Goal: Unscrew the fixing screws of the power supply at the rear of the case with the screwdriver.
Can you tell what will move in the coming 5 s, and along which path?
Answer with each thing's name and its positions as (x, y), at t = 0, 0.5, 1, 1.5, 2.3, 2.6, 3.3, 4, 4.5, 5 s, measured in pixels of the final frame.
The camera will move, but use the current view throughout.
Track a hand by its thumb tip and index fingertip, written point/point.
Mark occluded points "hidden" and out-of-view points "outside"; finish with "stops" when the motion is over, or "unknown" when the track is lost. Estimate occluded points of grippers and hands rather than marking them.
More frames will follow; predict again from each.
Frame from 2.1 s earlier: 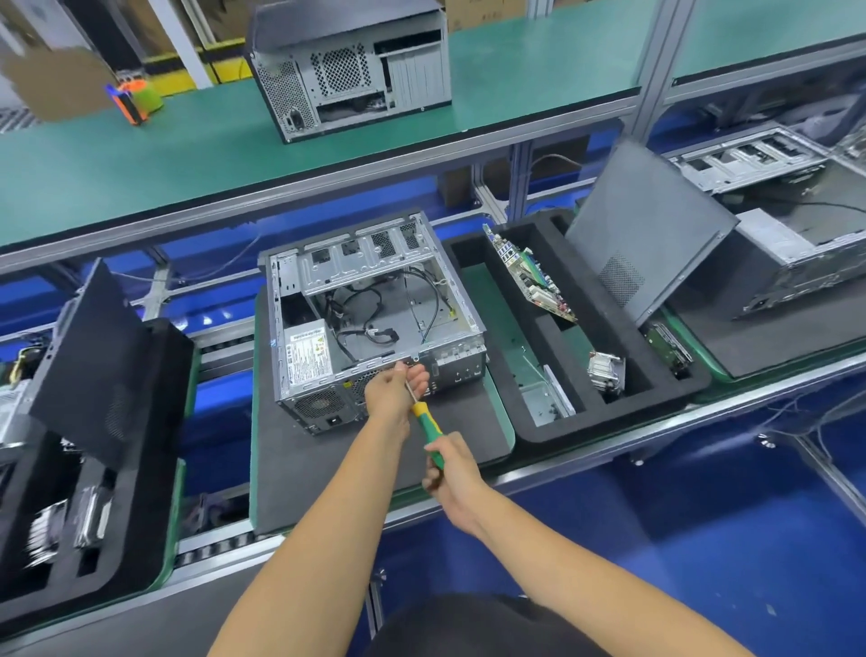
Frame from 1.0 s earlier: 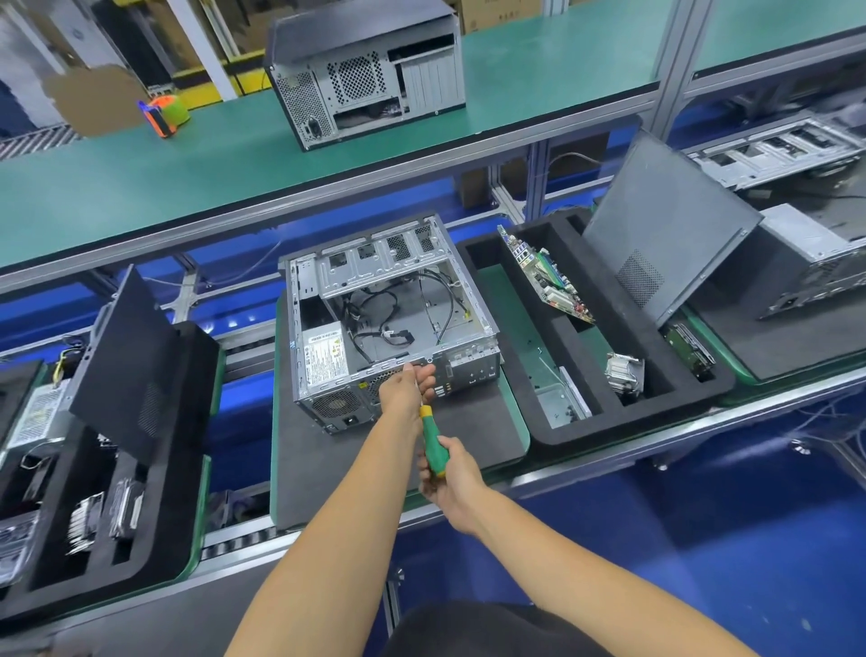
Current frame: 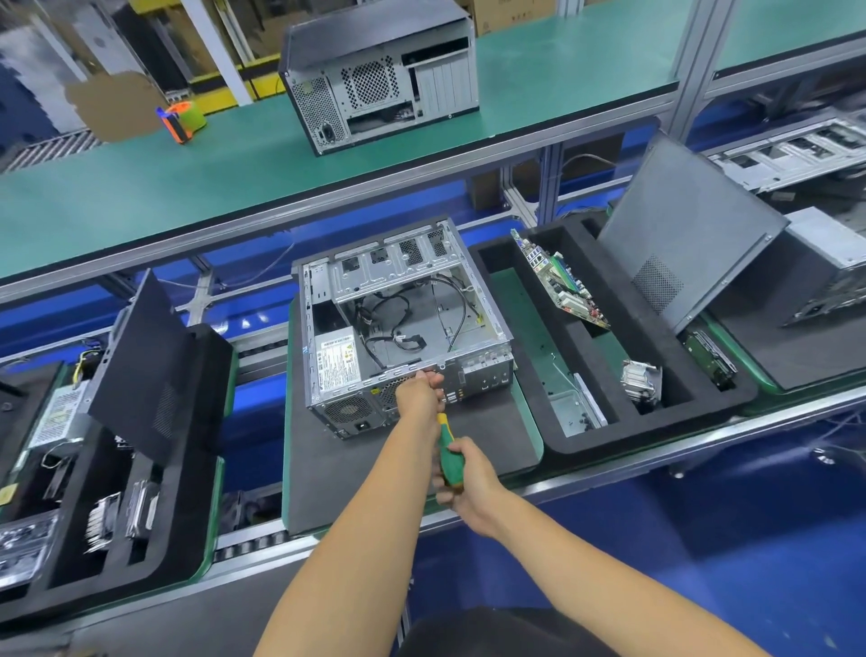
right hand: (448, 453)/(437, 460) (439, 455)/(435, 456) (452, 444)/(432, 457) (442, 442)/(437, 453) (443, 442)/(436, 456) (435, 436)/(441, 445) (443, 435)/(436, 445) (444, 429)/(427, 455) (439, 431)/(435, 448) (440, 435)/(455, 440)

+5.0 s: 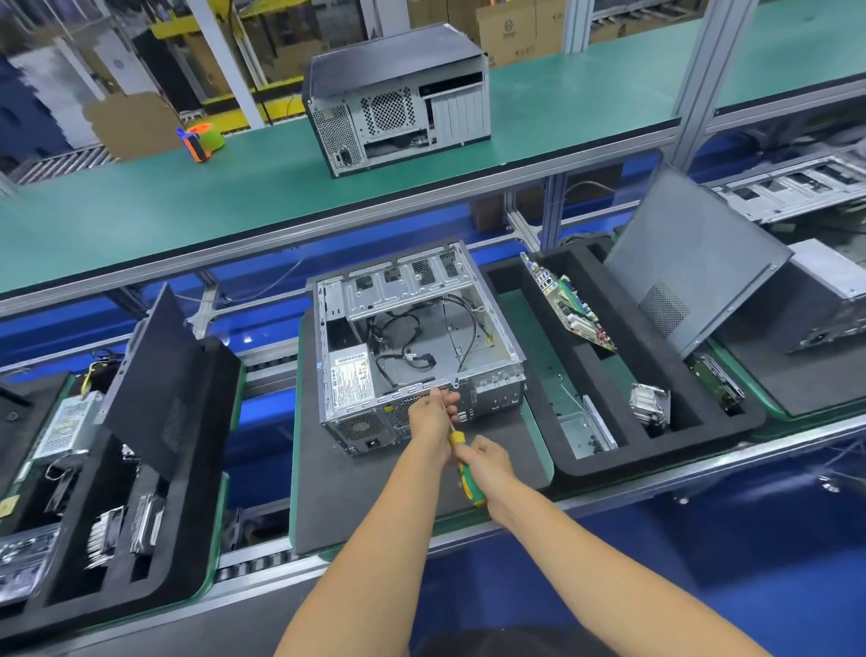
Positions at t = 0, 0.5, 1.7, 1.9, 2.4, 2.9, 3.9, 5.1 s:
green and yellow screwdriver: (463, 458) (463, 461) (466, 459) (467, 460) (467, 459) (477, 463) (479, 441) (481, 437)
right hand: (454, 454)/(469, 459) (456, 457)/(456, 462) (463, 450)/(450, 466) (455, 446)/(469, 459) (456, 455)/(465, 457) (475, 474)/(482, 474) (479, 442)/(477, 427) (441, 372)/(434, 383)

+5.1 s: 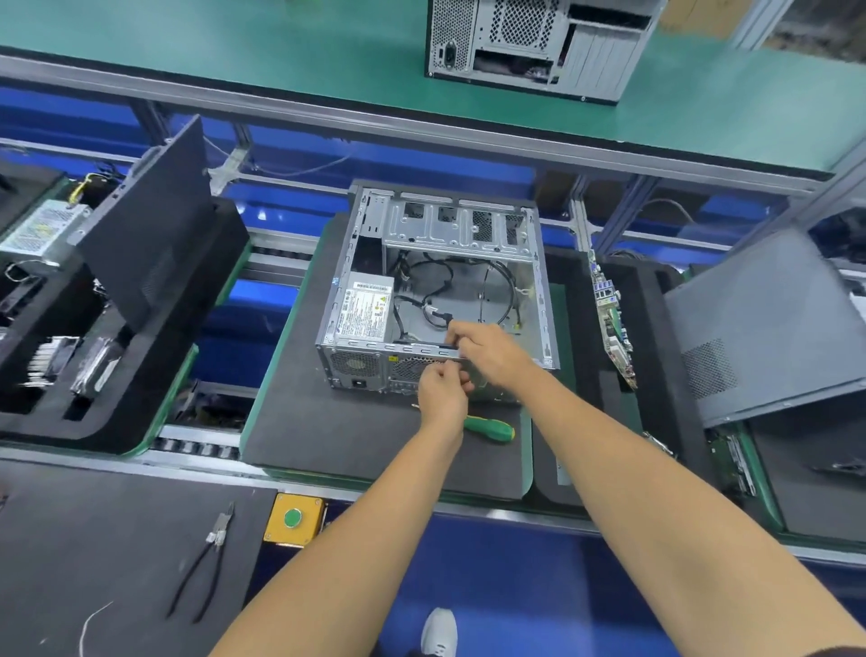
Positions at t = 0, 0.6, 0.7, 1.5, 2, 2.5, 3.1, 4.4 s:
green and yellow screwdriver: (478, 425) (478, 425) (478, 425) (478, 425) (473, 424) (473, 433) (452, 460) (446, 459)
left hand: (446, 364)/(462, 370) (440, 379)/(452, 374) (443, 374)/(456, 376) (386, 422)/(367, 419) (443, 403)/(428, 418) (445, 411)/(440, 412) (442, 400)/(446, 402) (444, 393)/(449, 395)
right hand: (466, 343)/(452, 352) (465, 343)/(453, 350) (464, 342)/(452, 350) (459, 350)/(450, 350) (458, 350)/(450, 349) (455, 354)/(452, 350) (450, 478)/(454, 478) (443, 468)/(437, 478)

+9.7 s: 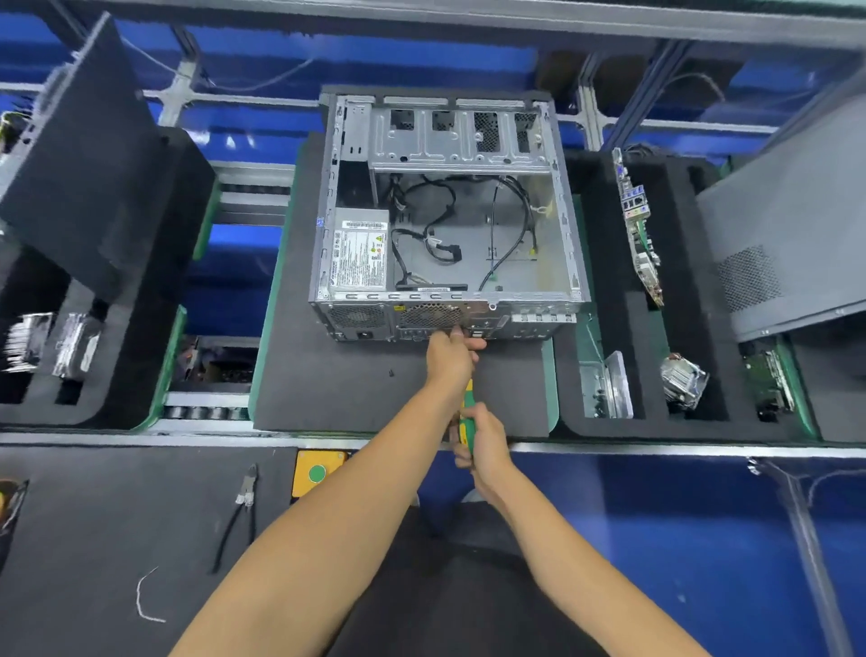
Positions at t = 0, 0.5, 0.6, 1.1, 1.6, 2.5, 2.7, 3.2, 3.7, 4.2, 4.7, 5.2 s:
right hand: (462, 416)/(453, 425) (456, 415)/(451, 420) (460, 413)/(452, 422) (463, 407)/(473, 415) (470, 416)/(465, 418) (476, 413)/(455, 426) (467, 416)/(460, 421) (473, 411)/(464, 419) (475, 411)/(455, 424) (468, 408)/(449, 424) (465, 405)/(466, 414) (469, 405)/(474, 410)

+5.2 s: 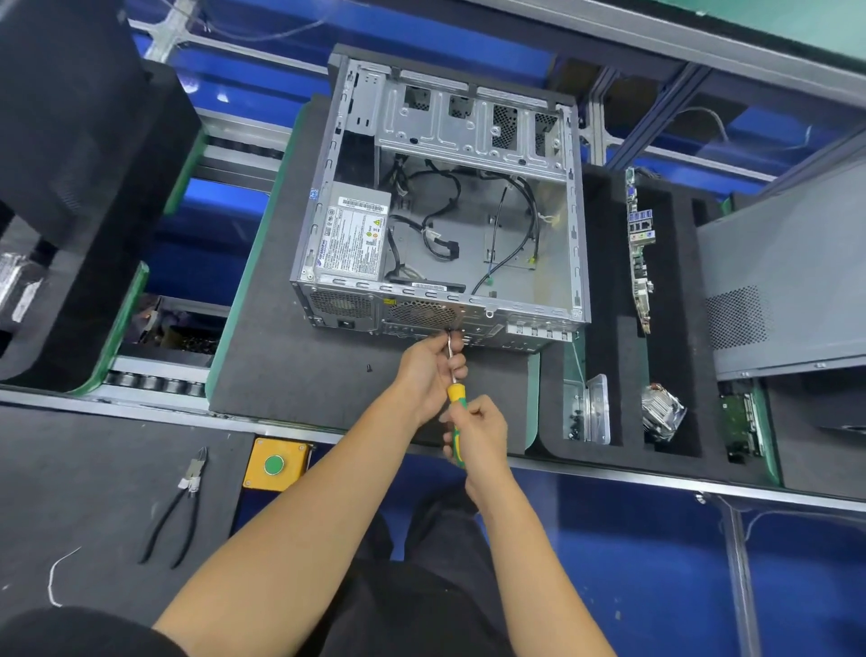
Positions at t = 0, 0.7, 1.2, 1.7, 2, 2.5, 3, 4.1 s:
green and yellow screwdriver: (457, 412) (448, 415) (451, 415) (454, 416) (455, 415) (454, 415) (451, 415) (510, 409)
right hand: (449, 414)/(454, 420) (441, 411)/(432, 424) (447, 410)/(436, 420) (445, 411)/(458, 415) (449, 406)/(451, 413) (454, 405)/(431, 418) (447, 406)/(428, 420) (507, 409)/(513, 418)

